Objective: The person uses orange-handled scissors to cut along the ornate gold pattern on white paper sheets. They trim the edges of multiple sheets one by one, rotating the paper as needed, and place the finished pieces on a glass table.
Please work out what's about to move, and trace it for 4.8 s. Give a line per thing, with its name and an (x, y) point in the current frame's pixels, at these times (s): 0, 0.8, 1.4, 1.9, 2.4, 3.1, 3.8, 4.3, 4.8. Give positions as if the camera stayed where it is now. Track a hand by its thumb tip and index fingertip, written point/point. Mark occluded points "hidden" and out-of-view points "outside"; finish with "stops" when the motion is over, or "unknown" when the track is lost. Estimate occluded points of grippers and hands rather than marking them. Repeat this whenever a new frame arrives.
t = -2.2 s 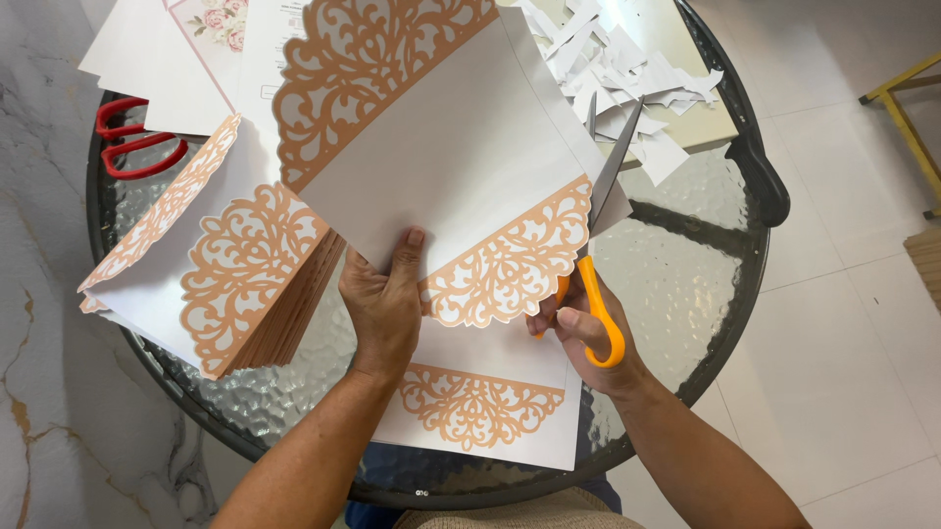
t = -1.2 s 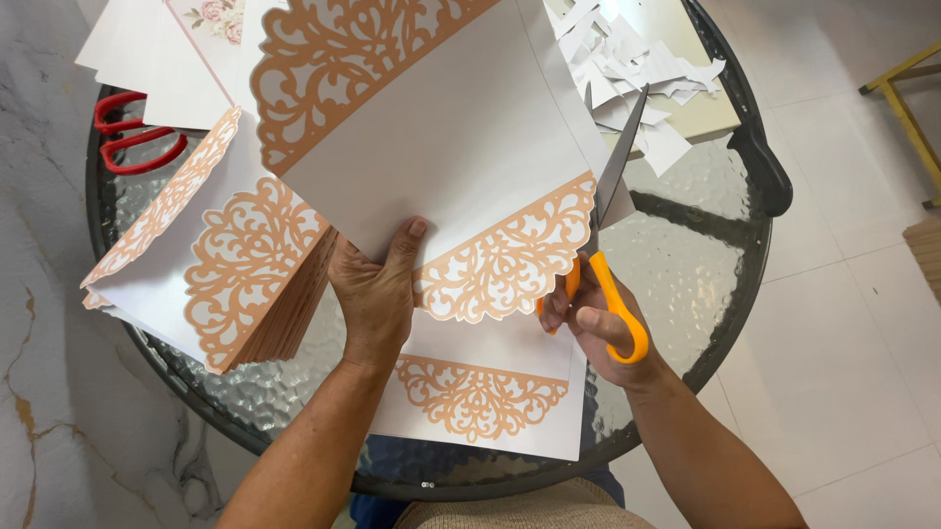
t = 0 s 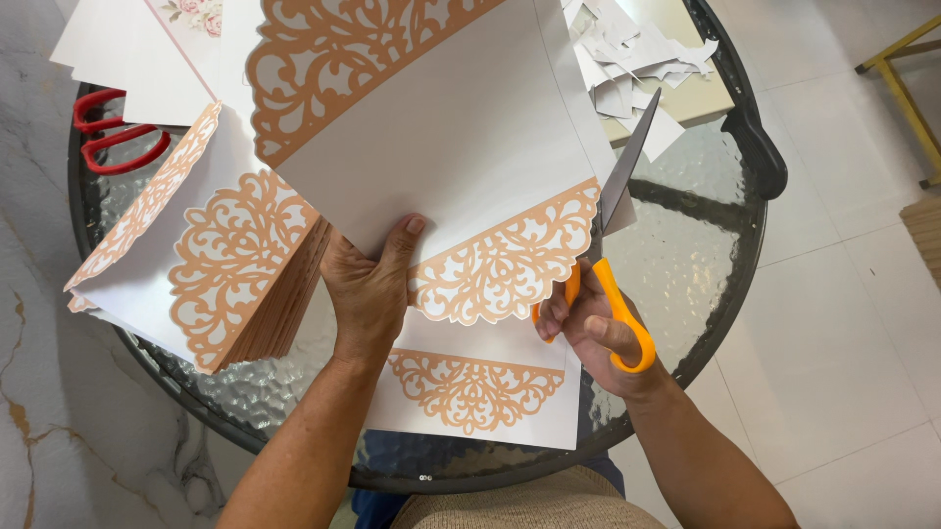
orange-handled scissors: (595, 250) (596, 257) (601, 263) (606, 265) (614, 272) (608, 259) (606, 261) (606, 257) (617, 259)
white sheet with ornate gold scalloped ends: (434, 144) (439, 147) (442, 150) (441, 150) (450, 153) (444, 148) (441, 151) (443, 149) (463, 161)
left hand: (422, 231)/(401, 224) (413, 227)/(393, 217) (403, 218)/(382, 206) (405, 220)/(384, 209) (409, 225)/(388, 211) (414, 230)/(394, 219) (418, 231)/(397, 223) (415, 228)/(394, 218) (429, 238)/(411, 229)
right hand: (592, 333)/(561, 272) (598, 334)/(572, 279) (617, 352)/(580, 286) (623, 354)/(585, 290) (633, 355)/(596, 293) (617, 334)/(585, 275) (614, 332)/(589, 280) (603, 330)/(589, 280) (608, 331)/(597, 280)

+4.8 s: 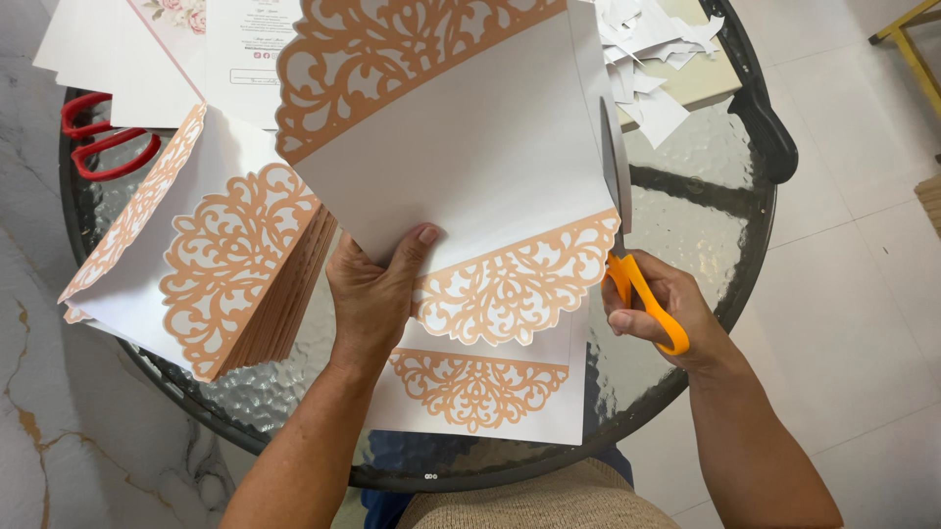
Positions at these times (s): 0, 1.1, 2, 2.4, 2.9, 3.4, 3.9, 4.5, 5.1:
orange-handled scissors: (620, 250) (635, 254) (635, 252) (636, 254) (639, 258) (656, 239) (667, 232) (672, 206) (671, 213)
white sheet with ornate gold scalloped ends: (459, 154) (467, 164) (466, 162) (468, 164) (471, 168) (504, 184) (520, 202) (522, 208) (529, 214)
left hand: (427, 235)/(408, 227) (433, 248)/(414, 240) (429, 241)/(411, 231) (434, 239)/(414, 231) (449, 254)/(430, 244) (466, 261)/(446, 251) (473, 271)/(456, 260) (476, 274)/(459, 263) (482, 263)/(465, 251)
right hand: (613, 324)/(601, 272) (618, 321)/(609, 268) (613, 313)/(607, 269) (613, 313)/(609, 267) (614, 312)/(614, 268) (634, 304)/(623, 241) (639, 299)/(634, 232) (633, 295)/(637, 227) (636, 291)/(635, 227)

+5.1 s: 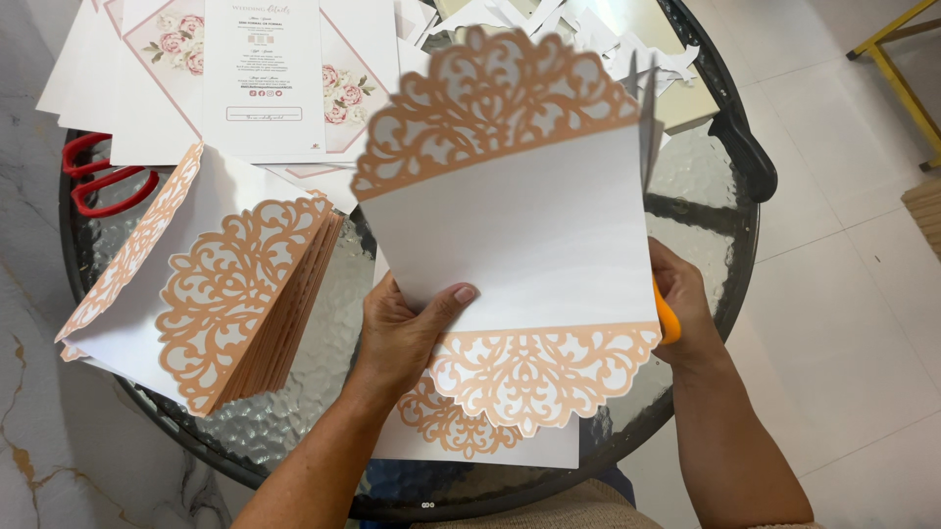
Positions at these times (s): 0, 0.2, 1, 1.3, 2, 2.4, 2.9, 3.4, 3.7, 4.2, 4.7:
orange-handled scissors: (650, 235) (661, 230) (669, 127) (646, 124) (600, 277) (566, 350) (506, 361) stops
white sheet with ornate gold scalloped ends: (513, 240) (528, 250) (546, 248) (526, 229) (455, 188) (402, 181) (373, 179) (325, 165) (320, 164) (329, 154) (355, 161)
long white paper strip: hidden hidden hidden (709, 176) (666, 257) (666, 257) (666, 257) (666, 257) (623, 279) (624, 138) (628, 140)
left hand: (469, 289)/(452, 277) (487, 292)/(470, 278) (486, 303)/(485, 311) (469, 288)/(471, 293) (405, 269)/(368, 237) (353, 264)/(290, 222) (334, 264)/(263, 229) (301, 262)/(206, 234) (298, 262)/(207, 233) (309, 256)/(220, 229) (330, 253)/(241, 223)
right hand: (620, 311)/(618, 248) (636, 300)/(627, 237) (608, 298)/(611, 226) (600, 309)/(606, 230) (609, 347)/(610, 252) (609, 443)/(574, 317) (586, 399)/(523, 339) (658, 274)/(642, 237) (679, 266)/(668, 259) (626, 134)/(678, 137) (514, 264)/(505, 240)

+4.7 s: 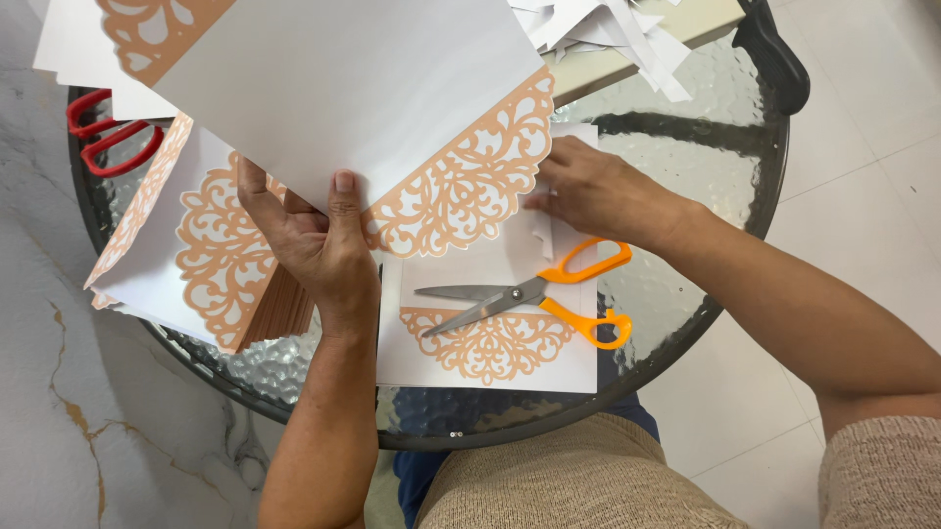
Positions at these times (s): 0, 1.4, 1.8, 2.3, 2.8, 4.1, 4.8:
white sheet with ornate gold scalloped ends: (357, 71) (375, 68) (381, 66) (388, 64) (365, 61) stops
jagged white paper scrap: (541, 231) (541, 231) (541, 231) (555, 219) (559, 199) hidden hidden
left hand: (341, 174)/(247, 143) (354, 169)/(270, 133) (358, 168)/(272, 134) (364, 166)/(280, 130) (347, 172)/(256, 143) stops
right hand: (529, 190)/(519, 163) (543, 211)/(566, 197) (551, 222)/(574, 192) (554, 208)/(522, 172) (564, 186)/(566, 172) (641, 181)/(599, 183) (641, 190)/(619, 192)

